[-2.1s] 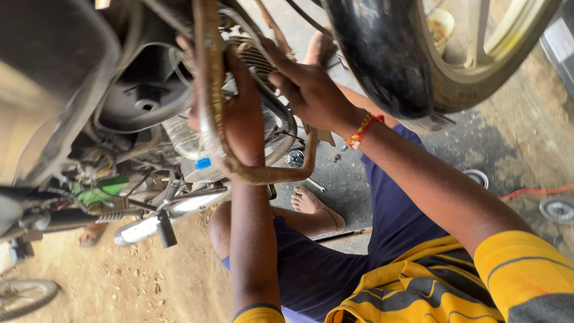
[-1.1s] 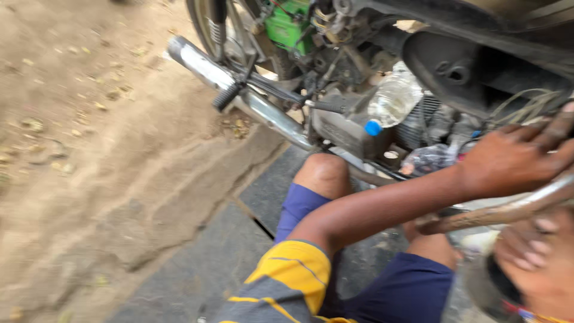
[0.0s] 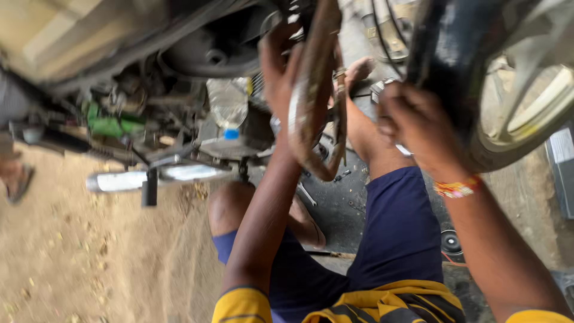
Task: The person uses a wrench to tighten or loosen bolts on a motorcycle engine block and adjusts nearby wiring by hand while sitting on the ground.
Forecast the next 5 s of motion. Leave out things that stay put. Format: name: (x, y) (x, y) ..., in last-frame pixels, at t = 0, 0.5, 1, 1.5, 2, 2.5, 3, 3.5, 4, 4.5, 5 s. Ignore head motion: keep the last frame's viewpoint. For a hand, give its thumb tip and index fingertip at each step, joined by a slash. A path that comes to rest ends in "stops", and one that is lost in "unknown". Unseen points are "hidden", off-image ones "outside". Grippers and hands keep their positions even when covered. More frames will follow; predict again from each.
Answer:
silver ring wrench: hidden (341, 41) (346, 36) (347, 29) (348, 21) (347, 12) (359, 34) (383, 69) (356, 82) (367, 67) (362, 63)
left hand: (329, 58)/(314, 38) (332, 44)/(325, 38) (330, 53)/(325, 56) (323, 63)/(316, 57) (352, 58)/(333, 41) (341, 50)/(325, 39) (353, 63)/(339, 36) (352, 76)/(355, 38) (328, 65)/(316, 64) (344, 55)/(333, 57) (341, 58)/(333, 54)
right hand: (389, 92)/(385, 114) (356, 71)/(346, 95) (362, 67)/(342, 87) (362, 82)/(357, 74) (361, 76)/(369, 38) (361, 66)/(373, 23) (375, 66)/(374, 92) (373, 111)/(378, 142) (352, 122)/(350, 147) (365, 112)/(349, 137) (367, 119)/(344, 142)

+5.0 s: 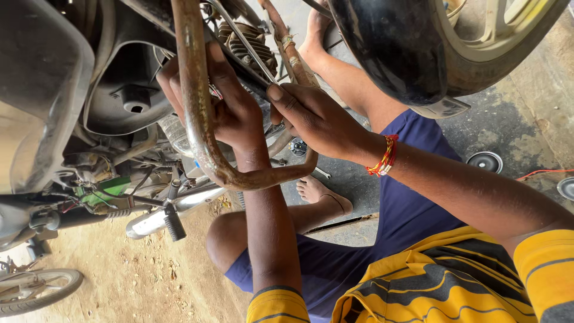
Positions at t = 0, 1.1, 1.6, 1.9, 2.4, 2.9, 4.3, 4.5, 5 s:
silver ring wrench: (246, 45) (309, 95) (356, 130) (380, 147) (362, 144) (363, 145) (245, 11) (246, 14) (252, 22)
right hand: (274, 94)/(277, 123) (320, 145)/(307, 131) (355, 198)/(346, 191) (393, 182)/(376, 173) (375, 174)/(365, 168) (374, 171)/(364, 168) (272, 38)/(261, 12) (278, 40)/(268, 26) (274, 54)/(273, 58)

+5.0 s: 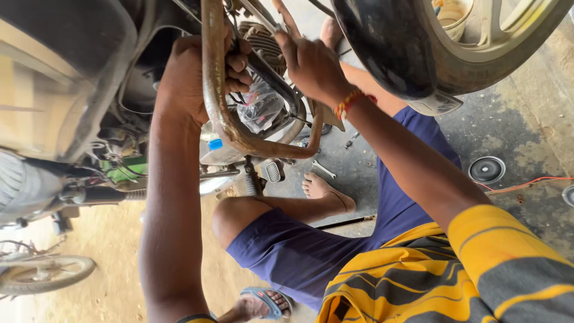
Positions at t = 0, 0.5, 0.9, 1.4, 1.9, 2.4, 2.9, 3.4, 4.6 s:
silver ring wrench: (261, 16) (252, 39) (256, 39) (254, 41) (247, 43) (262, 40) (270, 32) (256, 19) (261, 35)
left hand: (220, 37)/(240, 48) (219, 37)/(240, 56) (224, 33)/(243, 47) (227, 45)/(237, 54) (224, 45)/(237, 57) (231, 44)/(247, 56) (230, 47)/(248, 53) (231, 43)/(232, 44) (249, 80)/(237, 61)
right hand: (280, 44)/(280, 49) (277, 80)/(282, 72) (275, 76)/(282, 70) (274, 77)/(285, 74) (277, 81)/(286, 79) (283, 77)/(290, 76) (302, 68)/(296, 36) (290, 54)/(281, 14) (292, 53)/(308, 79)

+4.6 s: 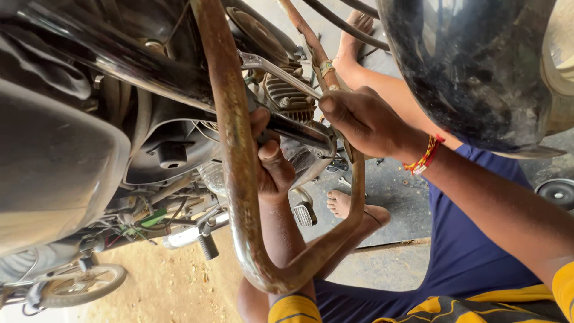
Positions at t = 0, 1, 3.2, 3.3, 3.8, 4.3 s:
silver ring wrench: (282, 74) (329, 100) hidden (328, 107) (307, 112) (314, 104)
clear plastic bag of wiring parts: hidden hidden (289, 171) (293, 157) (235, 186) hidden
left hand: (268, 146)/(250, 115) (272, 118)/(261, 93) (306, 193)/(263, 172) (319, 181)/(264, 156) (249, 201)/(218, 198) (217, 193)/(209, 197)
right hand: (326, 106)/(345, 125) (349, 174)/(342, 172) (372, 101)/(371, 88) (337, 133)/(334, 99) (314, 145)/(317, 117) (325, 132)/(327, 116)

